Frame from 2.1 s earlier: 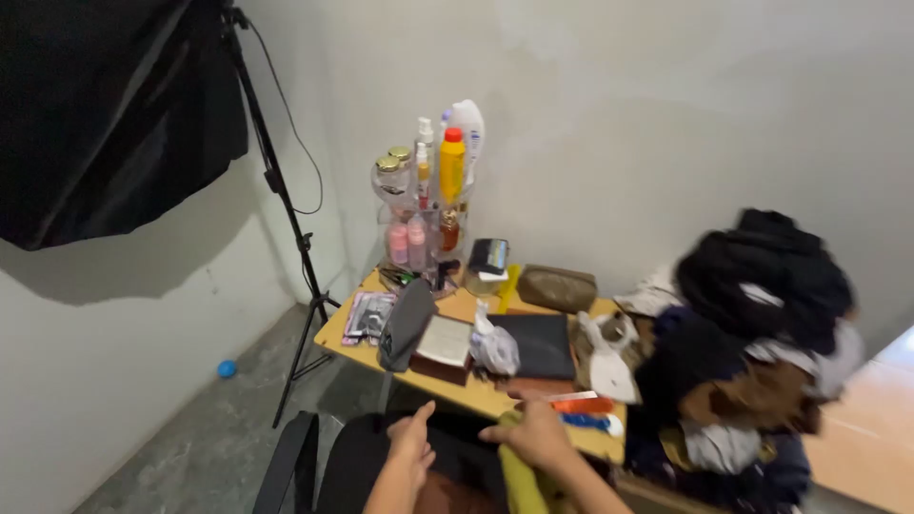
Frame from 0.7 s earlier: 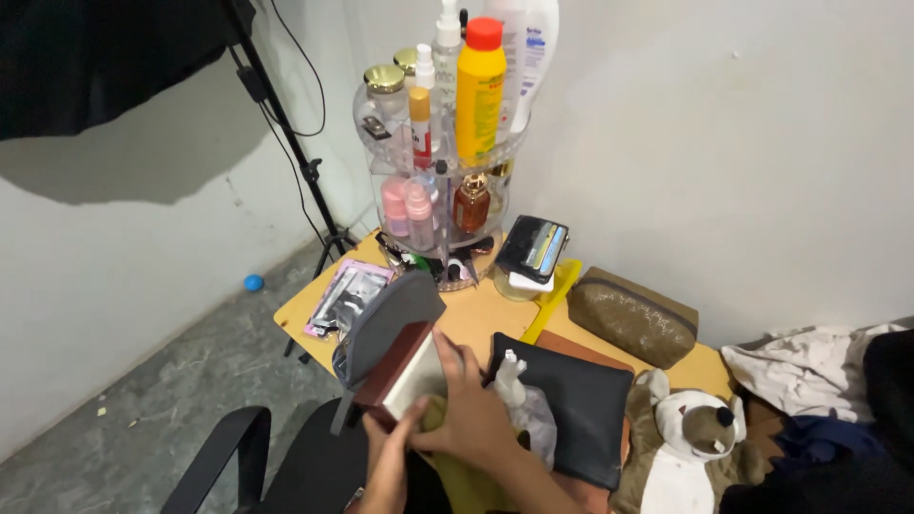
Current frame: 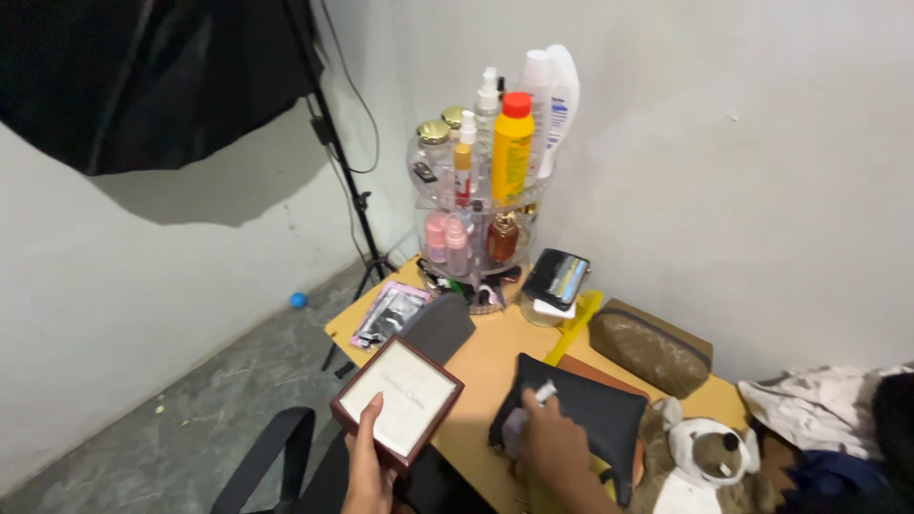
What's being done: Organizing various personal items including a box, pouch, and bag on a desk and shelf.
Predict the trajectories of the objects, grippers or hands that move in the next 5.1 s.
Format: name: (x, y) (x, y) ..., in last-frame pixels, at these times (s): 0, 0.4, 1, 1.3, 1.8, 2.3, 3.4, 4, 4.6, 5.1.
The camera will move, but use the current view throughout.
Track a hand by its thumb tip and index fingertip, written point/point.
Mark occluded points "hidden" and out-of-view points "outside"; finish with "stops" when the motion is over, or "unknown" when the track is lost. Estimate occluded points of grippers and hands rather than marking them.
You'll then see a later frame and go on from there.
maroon box with cream lid: (397, 403) (353, 404) (307, 401) (91, 496) outside hidden hidden hidden hidden hidden
olive-yellow cloth: (537, 493) (492, 435) (361, 361) (169, 404) hidden hidden hidden hidden hidden hidden
small knotted plastic bag: (523, 423) (465, 376) (460, 373) stops
left hand: (374, 399)/(374, 394) (323, 411)/(335, 399) (296, 392)/(298, 387) (163, 484)/(127, 415) outside unknown
right hand: (525, 435)/(526, 391) (471, 383)/(492, 357) (402, 295)/(397, 289) outside/(26, 327) unknown

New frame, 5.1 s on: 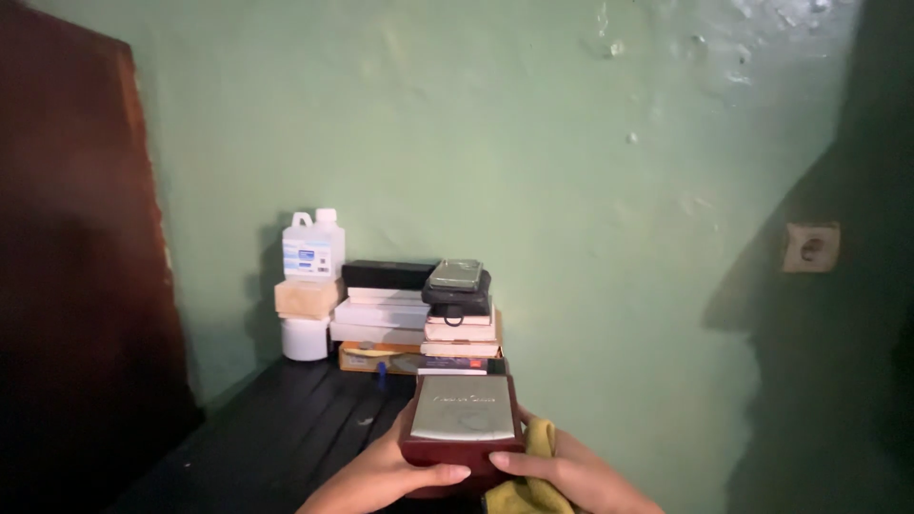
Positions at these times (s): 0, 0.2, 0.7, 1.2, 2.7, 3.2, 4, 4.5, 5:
maroon box with cream lid: (463, 420) (464, 421) (458, 421) (457, 465) stops
olive-yellow cloth: (528, 483) (539, 485) (533, 485) (556, 484) hidden hidden hidden hidden hidden
left hand: (465, 471)/(448, 379) (465, 469)/(452, 388) (459, 463)/(440, 387) (468, 437)/(392, 369) unknown
right hand: (493, 457)/(486, 397) (497, 451)/(495, 403) (489, 458)/(485, 429) (527, 445)/(532, 428) unknown

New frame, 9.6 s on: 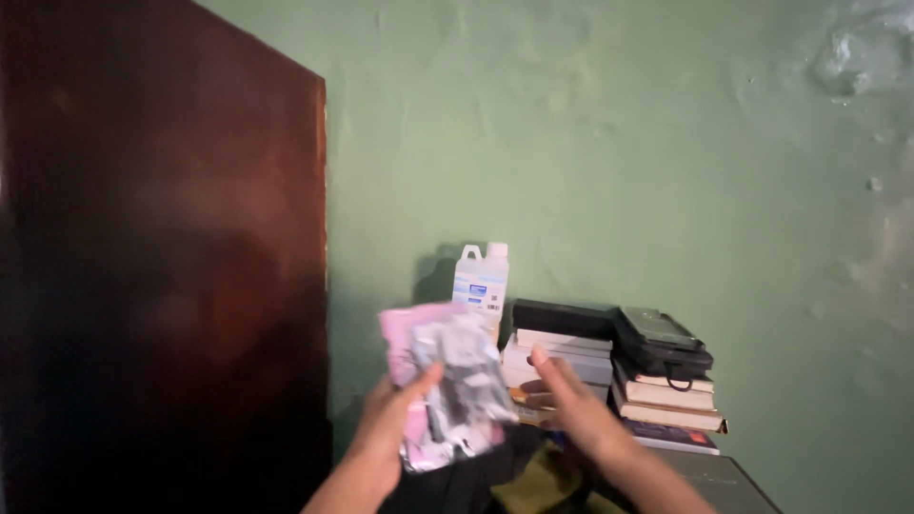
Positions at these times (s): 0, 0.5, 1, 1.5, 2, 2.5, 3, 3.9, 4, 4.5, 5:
silver foil sachet: (463, 374) (552, 448) (603, 421) (603, 407) (603, 405) (595, 392) (612, 393) (517, 298) (515, 298) stops
pink flat packet: (414, 378) (506, 469) (558, 447) (558, 447) (558, 447) (558, 447) (558, 447) hidden hidden hidden (584, 473)
left hand: (429, 367)/(425, 364) (526, 431)/(513, 447) (558, 400)/(518, 368) (550, 394)/(516, 358) (563, 396)/(518, 357) (571, 356)/(523, 315) (571, 368)/(525, 321) (513, 345)/(457, 293) (515, 346)/(456, 294) (518, 358)/(444, 308) (523, 323)/(466, 304)
right hand: (540, 358)/(543, 360) (549, 431)/(560, 431) (613, 415)/(643, 402) (608, 427)/(644, 406) (608, 425)/(648, 391) (602, 424)/(641, 392) (619, 412)/(656, 379) (527, 300)/(541, 300) (526, 305)/(537, 307) (518, 313)/(552, 295) (573, 456)/(632, 414)

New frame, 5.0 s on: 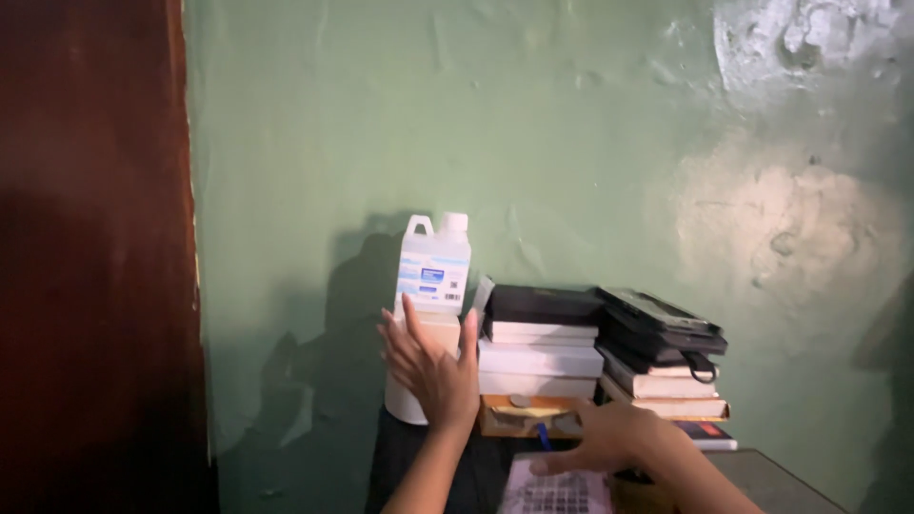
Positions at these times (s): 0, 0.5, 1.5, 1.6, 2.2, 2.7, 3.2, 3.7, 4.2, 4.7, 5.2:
olive-yellow cloth: hidden hidden (600, 489) (600, 489) (600, 489) (600, 489) (600, 489) (600, 489) outside outside outside
pink flat packet: (557, 488) (561, 426) (551, 232) (540, 213) (480, 285) (468, 308) stops
left hand: (474, 318)/(399, 298) (473, 315)/(422, 289) (503, 340)/(464, 315) (504, 378)/(464, 324) (459, 361)/(420, 316) (407, 292)/(394, 292) (353, 300)/(359, 310) (407, 296)/(393, 284) (514, 479)/(510, 466) (542, 461)/(518, 424) (705, 337)/(660, 291)
right hand: (543, 471)/(589, 407) (571, 374)/(572, 376) (582, 231)/(585, 221) (564, 209)/(576, 195) (486, 252)/(503, 239) (462, 287)/(477, 272) (487, 250)/(524, 240) (539, 276)/(551, 271) outside/(542, 489) outside/(592, 466) outside/(664, 467)

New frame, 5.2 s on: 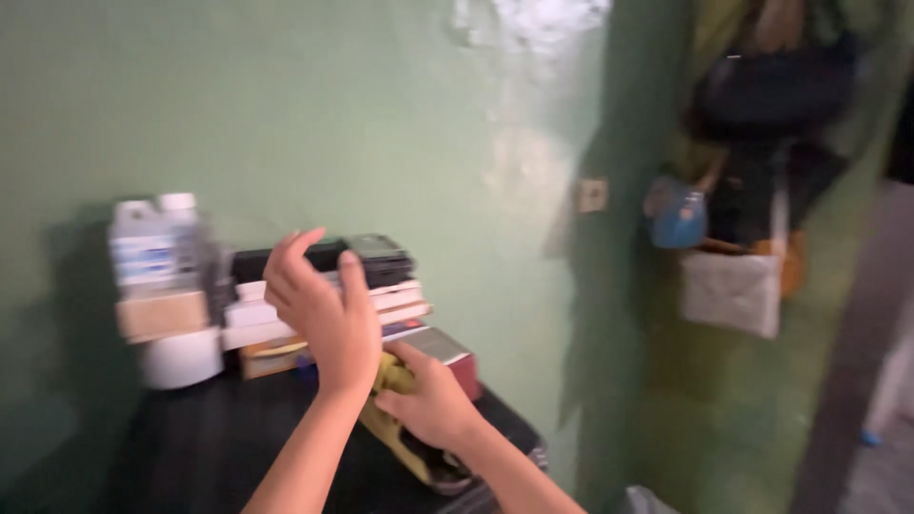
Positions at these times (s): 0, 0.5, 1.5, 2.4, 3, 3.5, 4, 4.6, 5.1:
left hand: (349, 259)/(313, 235) (744, 321)/(716, 255) outside outside outside outside outside outside outside
right hand: (375, 398)/(375, 352) (669, 357)/(676, 320) outside outside outside outside outside outside outside

